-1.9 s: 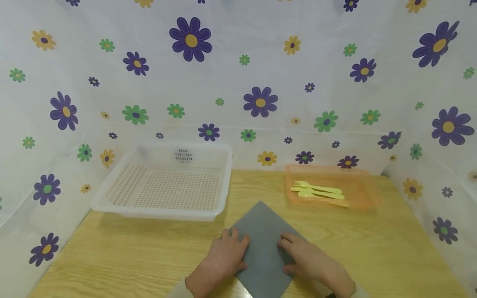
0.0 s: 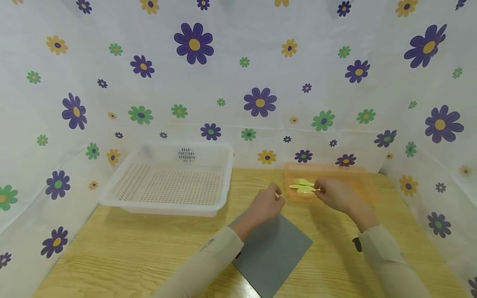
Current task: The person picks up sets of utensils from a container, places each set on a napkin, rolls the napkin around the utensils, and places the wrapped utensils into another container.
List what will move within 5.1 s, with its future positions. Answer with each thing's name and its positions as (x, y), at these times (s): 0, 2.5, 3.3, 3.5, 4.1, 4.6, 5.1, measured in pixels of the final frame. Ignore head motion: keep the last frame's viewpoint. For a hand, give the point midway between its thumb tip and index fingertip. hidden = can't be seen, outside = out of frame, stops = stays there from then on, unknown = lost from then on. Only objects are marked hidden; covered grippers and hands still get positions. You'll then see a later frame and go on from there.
yellow plastic fork: (309, 184) (314, 182) (313, 171) stops
left hand: (272, 193) (276, 185) (276, 186) (276, 185) (275, 182) (274, 184) (271, 189)
right hand: (303, 190) (304, 183) (303, 173) (303, 173) (301, 175) (300, 170) (298, 170)

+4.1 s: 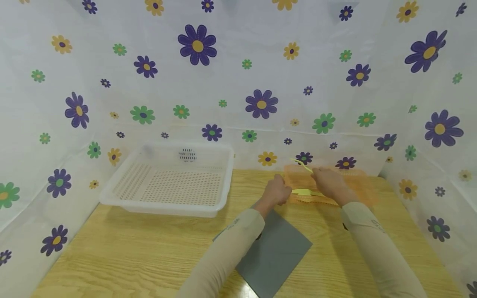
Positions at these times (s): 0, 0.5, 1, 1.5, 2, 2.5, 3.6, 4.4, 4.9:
yellow plastic fork: (312, 171) (313, 170) (311, 172) (304, 173) (292, 178) (273, 190) (261, 216) (257, 219) (256, 221)
left hand: (276, 184) (275, 186) (272, 190) (264, 187) (258, 196) (247, 205) (239, 227) stops
right hand: (302, 177) (300, 172) (298, 172) (292, 171) (280, 177) (262, 188) (254, 216) (250, 221) (249, 224)

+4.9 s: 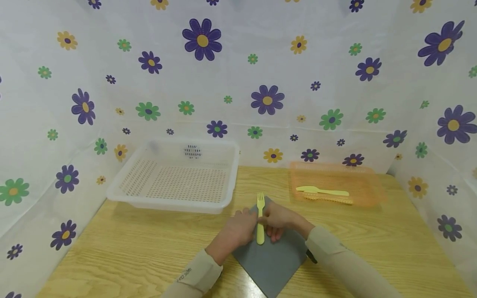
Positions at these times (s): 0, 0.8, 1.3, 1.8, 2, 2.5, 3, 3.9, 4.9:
yellow plastic fork: (261, 219) (261, 220) (261, 220) (261, 219) (261, 219) (261, 219) (261, 219) (260, 199) (260, 199)
left hand: (246, 223) (246, 224) (246, 223) (247, 223) (247, 223) (247, 222) (247, 221) (263, 207) (286, 191)
right hand: (254, 221) (255, 222) (255, 222) (255, 222) (256, 222) (255, 221) (256, 219) (270, 206) (301, 182)

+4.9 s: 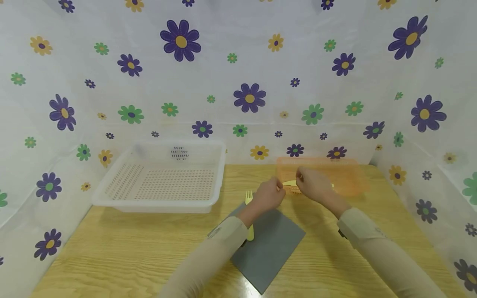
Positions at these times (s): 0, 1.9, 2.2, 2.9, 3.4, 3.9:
yellow plastic knife: (292, 183) (307, 178) (306, 177) (305, 174) (305, 166) (302, 155)
right hand: (287, 177) (299, 181) (299, 180) (296, 177) (296, 171) (292, 162)

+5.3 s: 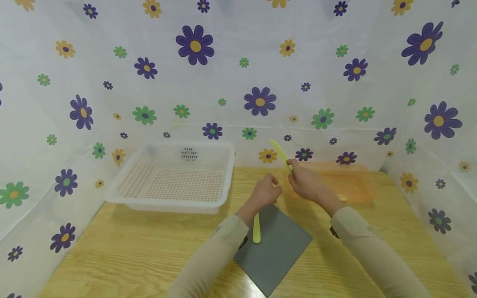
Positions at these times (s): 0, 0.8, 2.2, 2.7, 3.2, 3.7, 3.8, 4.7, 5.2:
yellow plastic knife: (287, 165) (280, 178) (273, 201) (269, 211) (269, 215) (266, 220) (267, 221) (267, 217) (263, 217)
left hand: (269, 184) (260, 197) (238, 213) (238, 213) (240, 216) (239, 220) (239, 221) (239, 224) (239, 225)
right hand: (277, 167) (270, 183) (263, 201) (259, 209) (259, 217) (261, 225) (261, 225) (258, 220) (254, 218)

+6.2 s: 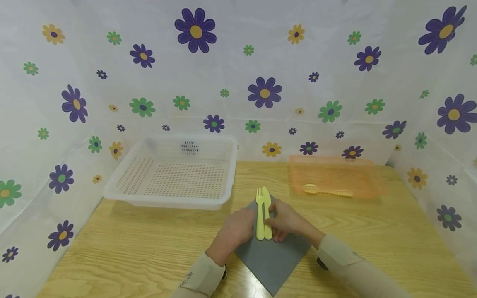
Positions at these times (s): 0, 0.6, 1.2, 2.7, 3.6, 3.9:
left hand: (242, 221) (244, 223) (245, 223) (246, 221) (246, 219) (260, 212)
right hand: (258, 211) (258, 211) (258, 212) (259, 213) (266, 218) (271, 215)

